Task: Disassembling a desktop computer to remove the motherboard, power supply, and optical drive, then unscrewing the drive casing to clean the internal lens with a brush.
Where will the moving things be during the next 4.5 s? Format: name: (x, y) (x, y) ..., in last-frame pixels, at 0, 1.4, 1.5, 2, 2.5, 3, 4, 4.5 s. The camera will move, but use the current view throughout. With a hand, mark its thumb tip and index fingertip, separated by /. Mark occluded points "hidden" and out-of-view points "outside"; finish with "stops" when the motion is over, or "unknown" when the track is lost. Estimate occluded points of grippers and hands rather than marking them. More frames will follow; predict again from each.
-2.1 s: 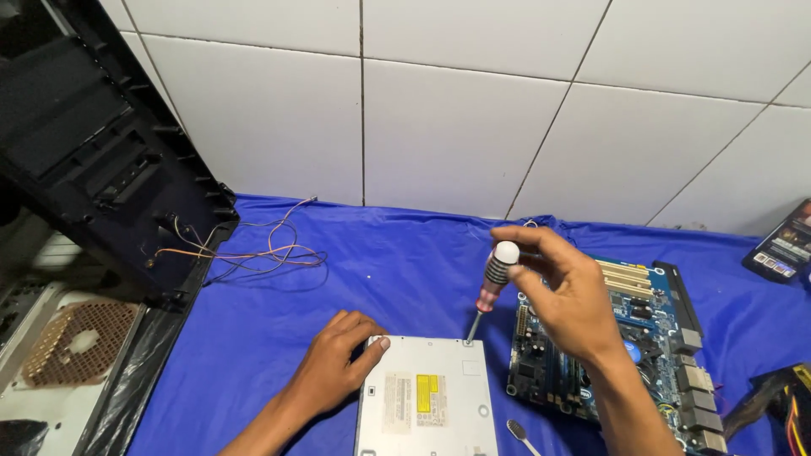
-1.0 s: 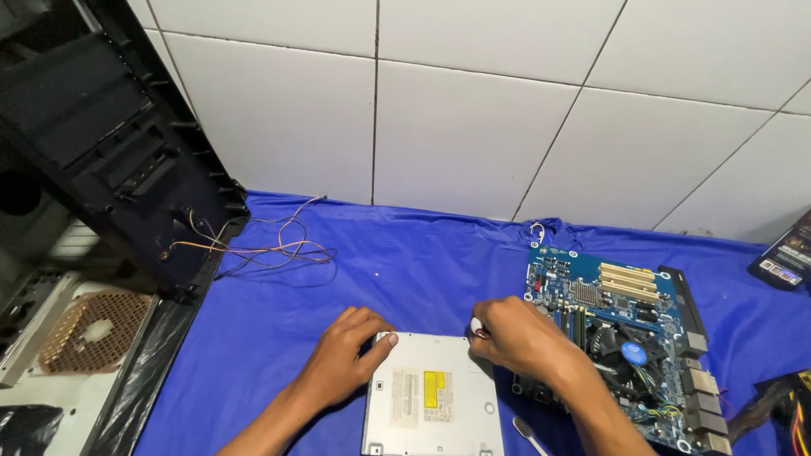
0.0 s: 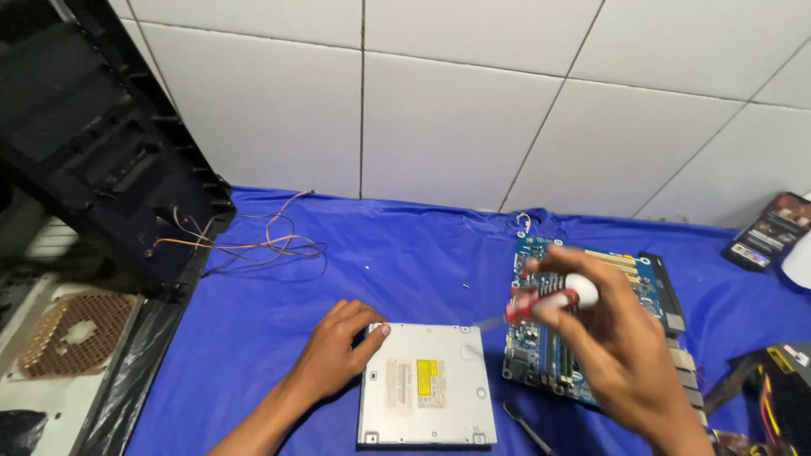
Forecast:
red and white star-patterned screwdriver: (539, 303) (540, 399) (540, 398) (530, 407) (516, 392) (467, 355) (537, 346) (502, 331)
optical drive: (426, 385) (426, 385) (426, 385) (426, 385) (426, 385) (421, 383) (417, 356) (414, 352)
silver metal drive cover: (426, 383) (426, 383) (426, 383) (426, 383) (426, 383) (422, 380) (417, 352) (414, 350)
small silver screw: (479, 438) (482, 442) (482, 441) (480, 440) (482, 441) (474, 423) (463, 400) (463, 400)
left hand: (386, 330)/(386, 331) (386, 330)/(391, 330) (386, 330)/(391, 329) (386, 330)/(391, 329) (386, 329)/(390, 329) (433, 401)/(444, 332) (426, 425)/(440, 344) (428, 417)/(437, 340)
right hand: (548, 313)/(551, 248) (549, 407)/(549, 341) (552, 407)/(552, 341) (530, 412)/(542, 349) (543, 392)/(526, 333) (458, 399)/(468, 381) (528, 362)/(570, 292) (497, 348)/(515, 281)

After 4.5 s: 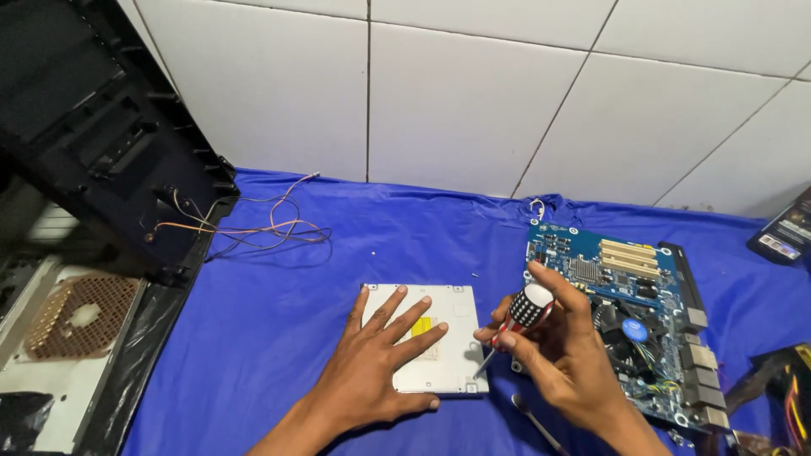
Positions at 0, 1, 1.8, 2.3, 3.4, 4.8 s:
red and white star-patterned screwdriver: (514, 323) (510, 350) (490, 344) (502, 341) stops
left hand: (434, 407)/(446, 329) (432, 406)/(446, 329) (434, 400)/(447, 346) (495, 358)/(494, 349) (496, 363)/(490, 328) (487, 369)/(492, 337)
right hand: (509, 340)/(530, 270) (526, 352)/(533, 307) (499, 335)/(477, 300) (533, 340)/(509, 326) (504, 350)/(481, 297) (498, 334)/(498, 314)

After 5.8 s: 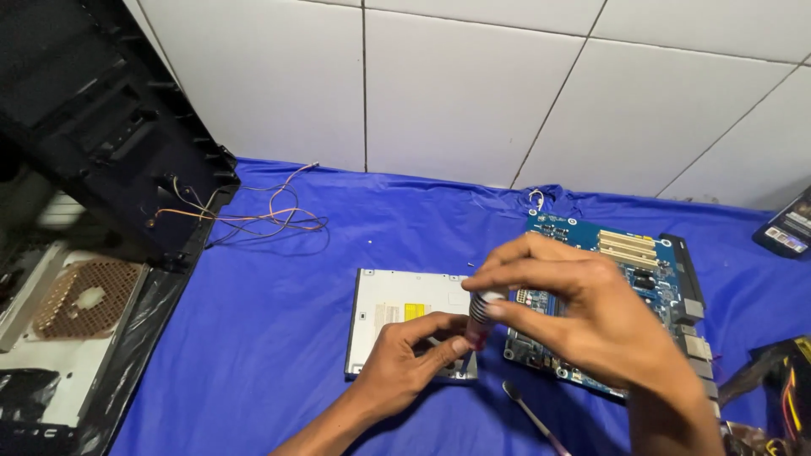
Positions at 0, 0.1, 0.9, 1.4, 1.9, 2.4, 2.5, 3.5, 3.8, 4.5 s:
red and white star-patterned screwdriver: (478, 326) (482, 324) (493, 326) (540, 308) (498, 379) (509, 305) (503, 265) (510, 319) (526, 318) (518, 339)
silver metal drive cover: (413, 323) (411, 323) (414, 324) (412, 324) (412, 324) (412, 324) (412, 324) (412, 322) (415, 320) (352, 236)
small silver screw: (461, 375) (459, 375) (454, 374) (454, 370) hidden hidden hidden (467, 265) stops
left hand: (467, 343)/(478, 329) (463, 338)/(475, 325) (428, 358)/(444, 345) (425, 356)/(441, 344) (426, 357)/(442, 345) (425, 357)/(441, 346) (425, 358)/(442, 346) (356, 334)/(361, 270) (357, 341)/(368, 271) (299, 281)/(309, 259)
right hand: (487, 310)/(464, 284) (498, 313)/(466, 285) (486, 313)/(486, 282) (553, 307)/(562, 249) (463, 382)/(470, 376) (486, 317)/(488, 312) (487, 278)/(498, 278) (476, 320)/(474, 318) (487, 318)/(476, 314) (476, 307)/(462, 280)

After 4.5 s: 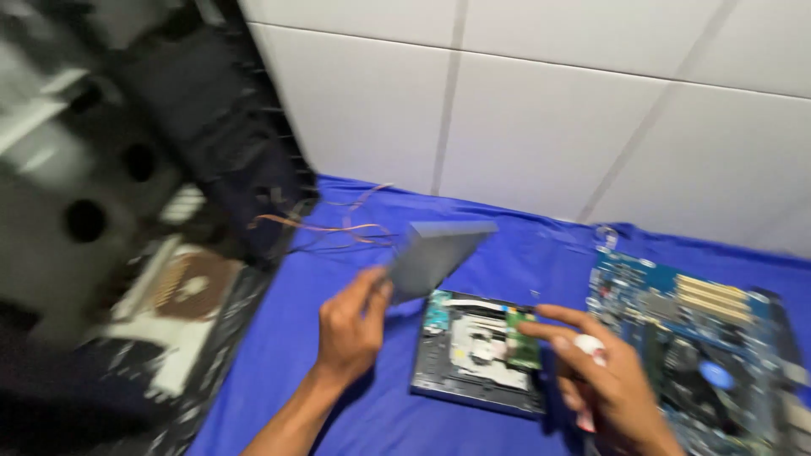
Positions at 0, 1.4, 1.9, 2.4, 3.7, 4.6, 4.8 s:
red and white star-patterned screwdriver: (588, 380) (598, 388) (575, 369) (583, 377) (597, 425) stops
silver metal drive cover: (435, 256) (267, 212) stops
blue motherboard with CPU fan: (684, 361) (684, 361) (684, 361) (684, 361) (681, 364) (619, 245) (592, 205)
left hand: (384, 292)/(394, 273) (277, 238)/(227, 242) (436, 325)/(424, 281) (419, 325)/(425, 290) stops
right hand: (555, 339)/(537, 311) (552, 338)/(541, 326) (535, 361)/(535, 366) (548, 386)/(558, 385) (758, 385)/(779, 425) (699, 296)/(699, 306) (651, 261)/(653, 266)

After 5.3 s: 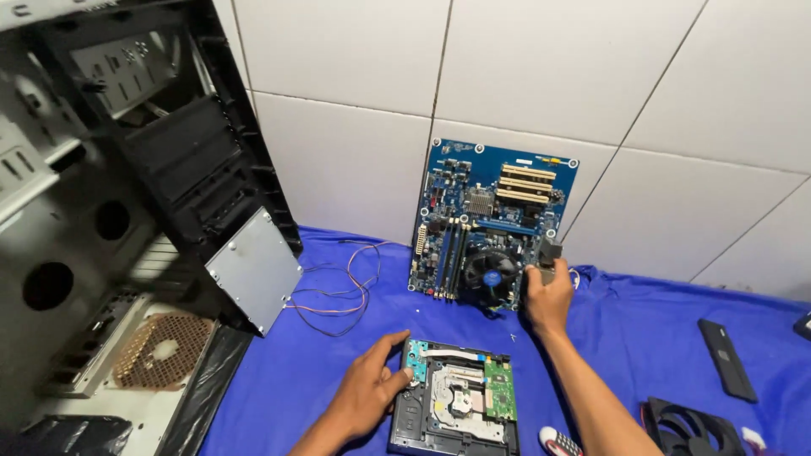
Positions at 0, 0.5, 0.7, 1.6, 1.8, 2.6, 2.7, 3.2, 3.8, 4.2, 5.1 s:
red and white star-patterned screwdriver: (563, 446) (563, 446) (568, 441) (579, 450) stops
white and pink toothbrush: outside outside outside (546, 361) (537, 351) (552, 363) (533, 369) (555, 382) (534, 376) (471, 366) (558, 372)
left hand: (410, 371)/(410, 334) (407, 371)/(409, 334) (410, 370)/(411, 334) (410, 371)/(411, 333) (409, 371)/(412, 332) (409, 372)/(411, 332) (409, 372)/(411, 332) (410, 373)/(410, 332) (409, 373)/(411, 333) (400, 381)/(412, 334) (402, 386)/(413, 337)
right hand: (533, 266)/(540, 265) (541, 352)/(546, 342) (560, 440)/(562, 426) (547, 381)/(530, 349) (544, 381)/(530, 346) (563, 380)/(555, 378) (552, 384)/(542, 383) (568, 397)/(554, 394) (555, 384)/(544, 378) (513, 400)/(485, 372) (567, 391)/(568, 387)

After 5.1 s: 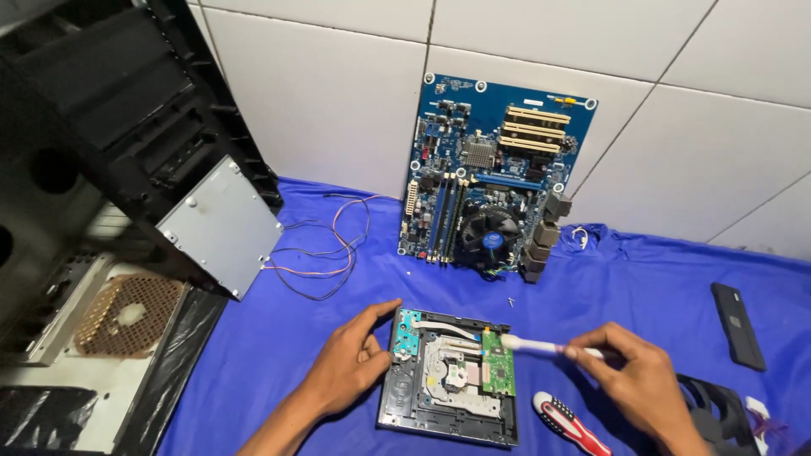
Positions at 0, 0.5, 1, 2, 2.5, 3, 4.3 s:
white and pink toothbrush: (558, 348) (539, 339) (535, 333) (475, 328) (544, 362) (557, 344) (552, 358)
left hand: (386, 357)/(399, 303) (386, 357)/(400, 303) (386, 355)/(399, 302) (385, 357)/(399, 304) (386, 357)/(399, 303) (383, 356)/(398, 300) (470, 335)/(473, 331)
right hand: (564, 361)/(566, 357) (553, 348)/(554, 345) (550, 345)/(542, 335) (515, 359)/(484, 337) (565, 364)/(554, 360) (571, 357)/(560, 350) (568, 364)/(556, 360)

